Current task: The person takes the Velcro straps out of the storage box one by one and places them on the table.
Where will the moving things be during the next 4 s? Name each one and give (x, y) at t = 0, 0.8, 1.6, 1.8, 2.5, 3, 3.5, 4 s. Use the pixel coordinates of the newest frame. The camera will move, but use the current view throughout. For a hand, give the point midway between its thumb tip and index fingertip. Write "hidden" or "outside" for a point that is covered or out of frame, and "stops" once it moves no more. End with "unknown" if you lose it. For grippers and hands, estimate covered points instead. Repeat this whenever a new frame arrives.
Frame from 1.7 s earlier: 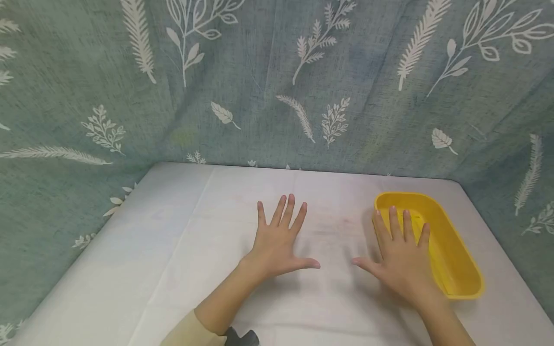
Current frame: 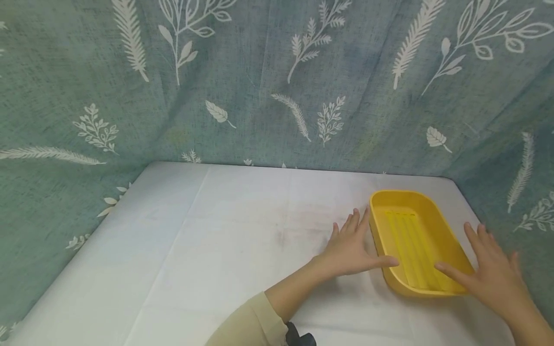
yellow plastic storage box: (420, 243) (420, 243) (412, 241) (407, 240) (391, 237) (382, 237) (370, 236) (358, 235)
yellow Velcro strap: (426, 251) (426, 251) (419, 249) (414, 247) (399, 243) (392, 243) (380, 242) (370, 241)
yellow Velcro strap: (417, 251) (417, 251) (411, 249) (406, 247) (390, 243) (383, 242) (372, 241) (361, 240)
left hand: (370, 229) (381, 247) (371, 245) (367, 244) (349, 240) (340, 239) (327, 238) (316, 238)
right hand: (439, 241) (439, 257) (432, 256) (429, 254) (406, 248) (398, 246) (385, 246) (374, 246)

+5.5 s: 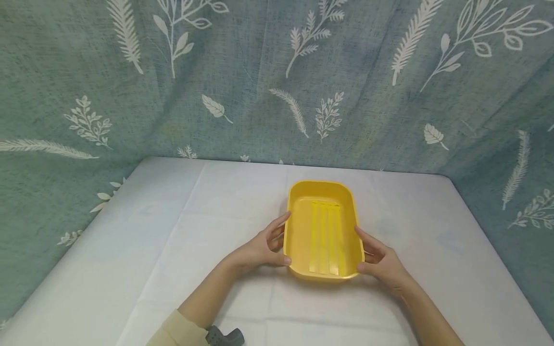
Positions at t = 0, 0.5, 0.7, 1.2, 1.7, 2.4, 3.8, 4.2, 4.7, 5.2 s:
yellow plastic storage box: (324, 231) (313, 231) stops
yellow Velcro strap: (339, 239) (330, 240) (327, 239) (329, 237) (329, 238) (329, 238) (329, 238) (329, 238) (329, 238) (333, 229)
yellow Velcro strap: (332, 238) (321, 239) stops
right hand: (342, 245) (333, 246) stops

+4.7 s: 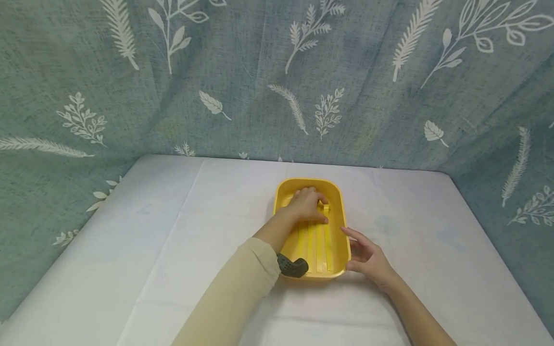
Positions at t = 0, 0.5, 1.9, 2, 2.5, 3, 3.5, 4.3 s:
yellow Velcro strap: (329, 236) (333, 228) (330, 208) (329, 207) (323, 196) (299, 190) (277, 198) (248, 225)
left hand: (317, 212) (322, 203) (327, 180) (326, 179) (315, 171) (290, 168) (270, 177) (245, 203)

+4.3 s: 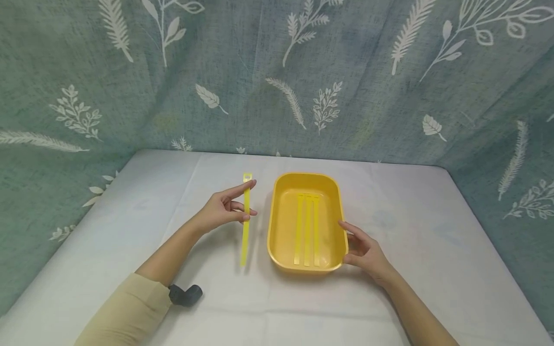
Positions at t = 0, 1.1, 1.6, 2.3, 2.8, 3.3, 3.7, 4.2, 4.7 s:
left hand: (242, 198) (246, 212) (244, 211) (245, 211) (247, 204) (257, 190) (270, 177) (293, 181) (305, 190)

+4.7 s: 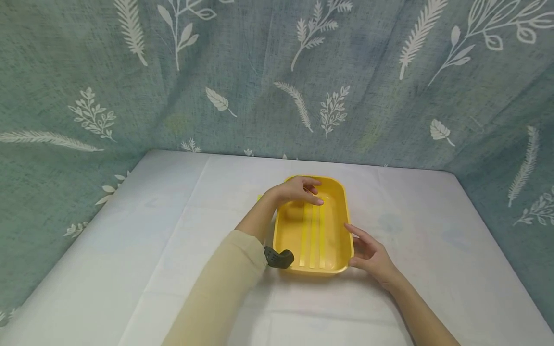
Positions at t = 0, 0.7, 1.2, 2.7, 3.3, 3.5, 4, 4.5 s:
yellow Velcro strap: (322, 233) (322, 233) (322, 233) (328, 215) (328, 207) (328, 201) (327, 207) (312, 211)
left hand: (311, 193) (314, 202) (314, 211) (328, 192) (324, 188) (322, 185) (323, 191) (309, 189)

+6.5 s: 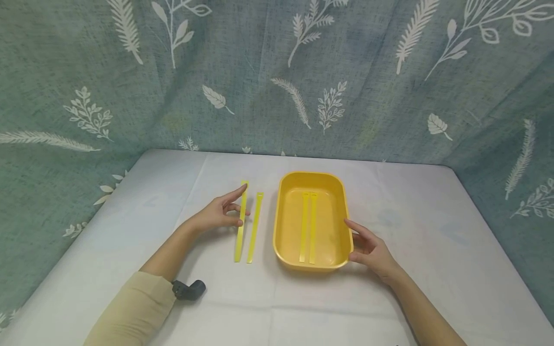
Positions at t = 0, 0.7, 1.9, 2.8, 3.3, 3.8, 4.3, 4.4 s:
left hand: (236, 204) (236, 208) (237, 213) (249, 190) (271, 176) (296, 176) (306, 193) (307, 196)

